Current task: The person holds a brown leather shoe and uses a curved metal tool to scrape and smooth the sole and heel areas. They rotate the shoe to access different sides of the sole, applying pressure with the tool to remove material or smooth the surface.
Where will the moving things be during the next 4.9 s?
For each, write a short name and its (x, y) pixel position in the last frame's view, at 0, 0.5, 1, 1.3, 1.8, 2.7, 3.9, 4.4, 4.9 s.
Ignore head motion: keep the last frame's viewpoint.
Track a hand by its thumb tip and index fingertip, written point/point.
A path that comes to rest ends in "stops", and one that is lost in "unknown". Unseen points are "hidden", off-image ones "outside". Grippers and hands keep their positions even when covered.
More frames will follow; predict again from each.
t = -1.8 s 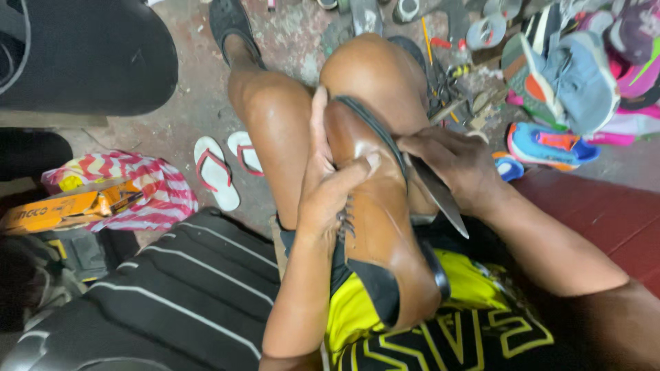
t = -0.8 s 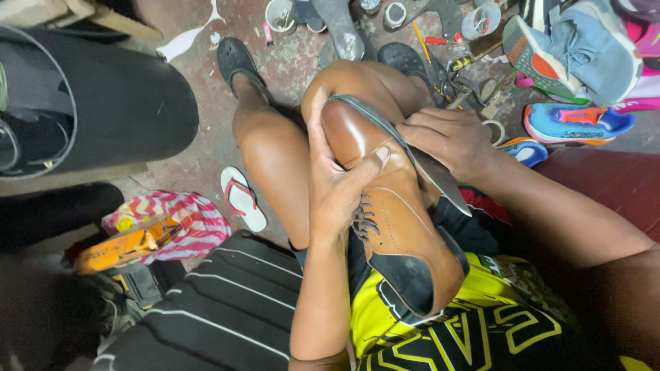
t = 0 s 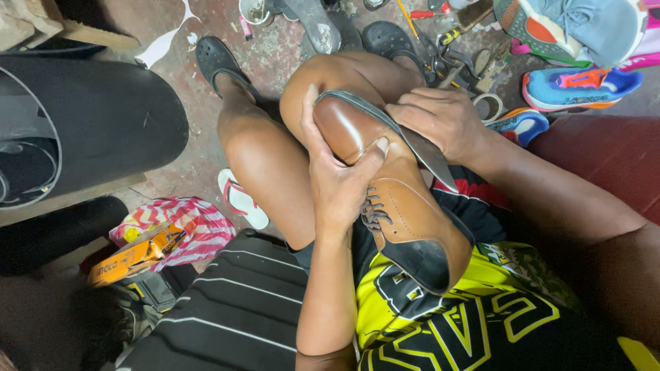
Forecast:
brown leather shoe: (394, 190) (389, 193) (388, 197) (387, 198) (387, 199) stops
curved metal knife: (425, 150) (415, 146) (418, 156) (417, 154) (408, 142) (413, 138) (408, 125) (422, 147) (420, 155)
right hand: (395, 138)/(391, 111) (387, 138)/(384, 107) (385, 142)/(384, 114) (385, 145)/(381, 113) (376, 139)/(375, 106) (377, 131)/(377, 102) (385, 116)/(383, 94) (389, 142)/(387, 113) (393, 141)/(388, 117)

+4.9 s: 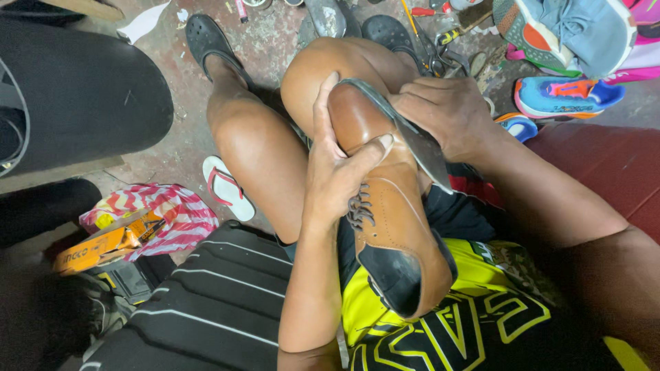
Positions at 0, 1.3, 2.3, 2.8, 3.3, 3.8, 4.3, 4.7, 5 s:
curved metal knife: (424, 149) (424, 136) (425, 140) (430, 145) (418, 138) (421, 142) (415, 134) (421, 141) (416, 134)
left hand: (384, 144)/(334, 74) (394, 141)/(332, 72) (395, 145)/(337, 78) (395, 148)/(336, 80) (395, 147)/(338, 78) (393, 150)/(339, 78) (391, 150)/(337, 78) (394, 154)/(342, 80) (397, 157)/(343, 83)
right hand: (397, 133)/(394, 108) (390, 135)/(392, 96) (396, 135)/(394, 95) (401, 138)/(394, 104) (387, 131)/(387, 90) (392, 130)/(391, 94) (385, 128)/(384, 88) (390, 128)/(388, 96) (383, 119)/(382, 86)

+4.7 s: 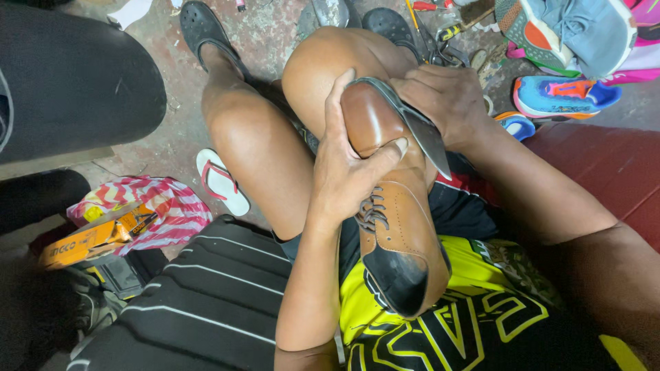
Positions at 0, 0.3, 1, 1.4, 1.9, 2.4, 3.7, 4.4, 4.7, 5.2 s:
brown leather shoe: (397, 196) (395, 199) (397, 198) (398, 199) (397, 198) (396, 200) (381, 189) (377, 186) (372, 183) (371, 184)
curved metal knife: (425, 136) (419, 129) (421, 129) (412, 111) (419, 126) (412, 112) (428, 103) (418, 130) (417, 129) (418, 119)
left hand: (398, 149)/(346, 70) (401, 152)/(347, 73) (402, 152)/(347, 71) (408, 153)/(349, 72) (403, 154)/(350, 73) (405, 155)/(353, 76) (414, 151)/(372, 54) (424, 137)/(357, 87) (417, 134)/(363, 96) (416, 133)/(358, 89)
right hand: (393, 122)/(392, 89) (387, 112)/(386, 78) (383, 119)/(386, 83) (383, 94)/(383, 71) (385, 111)/(384, 79) (381, 92)/(381, 71) (397, 90)/(398, 53) (399, 115)/(395, 77) (397, 106)/(397, 73) (397, 102)/(393, 76)

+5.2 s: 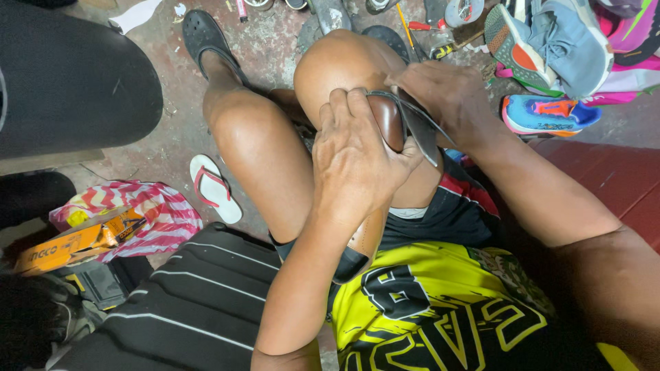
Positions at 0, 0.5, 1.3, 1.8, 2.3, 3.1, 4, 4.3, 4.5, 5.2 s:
brown leather shoe: (371, 188) (376, 190) (376, 189) (362, 177) (367, 174) (378, 168) (350, 196) (322, 199) (285, 207) (254, 211)
curved metal knife: (418, 126) (431, 137) (427, 140) (423, 120) (428, 122) (439, 125) (403, 75) (388, 76) (380, 73) (399, 83)
left hand: (416, 138)/(361, 93) (419, 142)/(368, 100) (413, 143)/(367, 102) (243, 155)/(133, 142) outside (420, 160)/(347, 96) (398, 199)/(338, 129) (360, 192)/(303, 122) (291, 171)/(268, 104) (183, 173)/(247, 118)
right hand: (398, 109)/(394, 83) (417, 135)/(406, 103) (411, 123)/(398, 97) (408, 117)/(391, 95) unknown

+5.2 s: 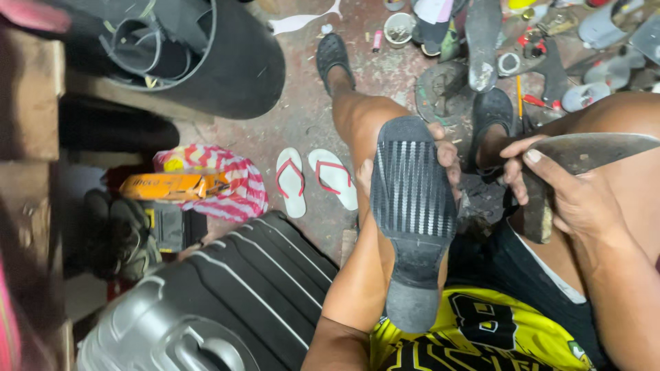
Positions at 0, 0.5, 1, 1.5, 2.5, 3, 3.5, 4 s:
brown leather shoe: (412, 218) (473, 233) (558, 196) (556, 180) (567, 168) (582, 174) (578, 179) (573, 178)
curved metal knife: (577, 153) (620, 168) outside outside (638, 206) (632, 188) (627, 191) (620, 186)
left hand: (365, 165)/(438, 139) (510, 217)/(497, 142) (600, 202)/(589, 106) (595, 193)/(626, 91) (603, 181)/(615, 76) (618, 192)/(648, 81) (619, 192)/(642, 89) (610, 192)/(639, 87)
right hand: (532, 155)/(512, 153) (535, 186)/(533, 156) (601, 156)/(614, 131) (633, 144)/(653, 129) (627, 167)/(649, 140) (621, 158)/(650, 118) (623, 157)/(642, 120) (619, 154)/(635, 116)

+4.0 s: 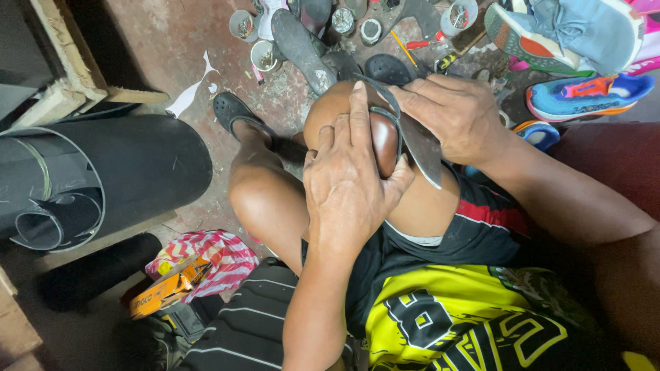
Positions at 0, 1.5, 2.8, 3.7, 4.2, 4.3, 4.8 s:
brown leather shoe: (363, 173) (363, 175) (370, 180) (366, 198) (332, 181) stops
curved metal knife: (421, 146) (420, 145) (430, 149) (430, 134) (427, 129) (427, 130) (432, 143)
left hand: (408, 161)/(352, 82) (403, 170)/(354, 88) (407, 172)/(362, 93) (421, 177)/(361, 120) (396, 154)/(365, 94) (402, 153)/(365, 97) (412, 156)/(371, 102)
right hand: (407, 119)/(391, 87) (405, 124)/(384, 91) (415, 128)/(393, 100) (417, 123)/(399, 96) (410, 120)/(403, 92) (410, 121)/(406, 93) (411, 126)/(405, 101)

